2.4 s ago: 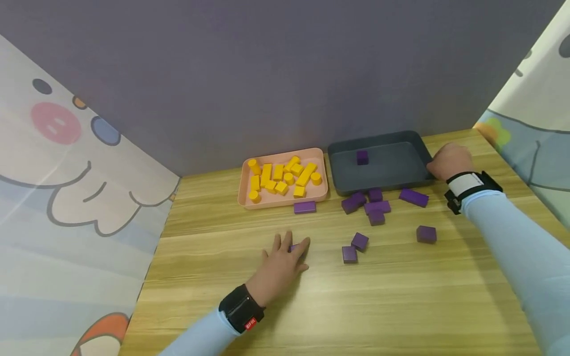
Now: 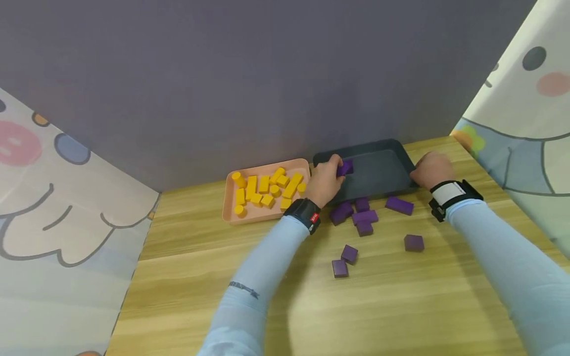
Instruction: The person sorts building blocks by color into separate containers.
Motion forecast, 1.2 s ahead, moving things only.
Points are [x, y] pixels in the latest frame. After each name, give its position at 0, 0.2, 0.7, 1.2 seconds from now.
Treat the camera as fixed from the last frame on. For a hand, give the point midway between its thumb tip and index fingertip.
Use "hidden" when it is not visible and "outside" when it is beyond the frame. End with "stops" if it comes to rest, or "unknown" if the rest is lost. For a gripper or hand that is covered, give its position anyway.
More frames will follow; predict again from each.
left hand: [345, 169] [345, 174] [341, 181] [341, 182]

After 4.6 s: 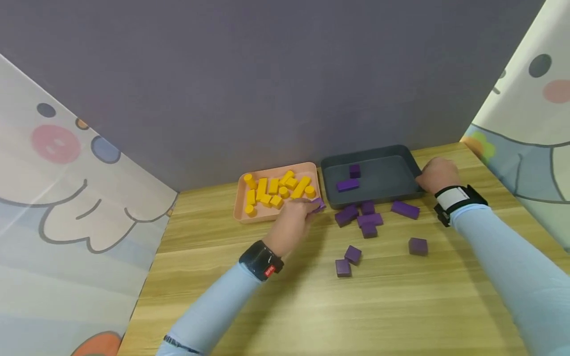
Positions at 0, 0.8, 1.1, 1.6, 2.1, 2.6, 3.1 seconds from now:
long purple block: [316, 207] [375, 168] [377, 173] [378, 180] [373, 183] stops
left hand: [320, 210] [379, 174] [379, 180] [373, 187] [371, 182] [352, 240] [353, 264]

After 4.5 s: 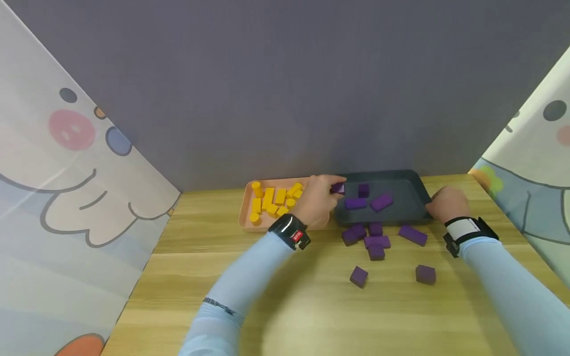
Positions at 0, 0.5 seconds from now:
purple cube block: [338, 188] [348, 183]

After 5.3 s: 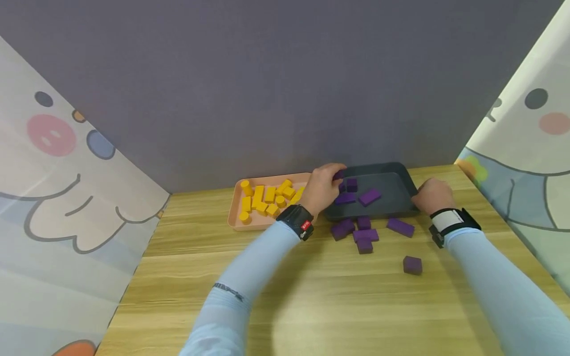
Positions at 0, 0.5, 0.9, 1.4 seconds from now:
purple cube block: [339, 175] [356, 192] [357, 199] [357, 203]
left hand: [346, 173] [362, 193] [362, 201] [362, 204]

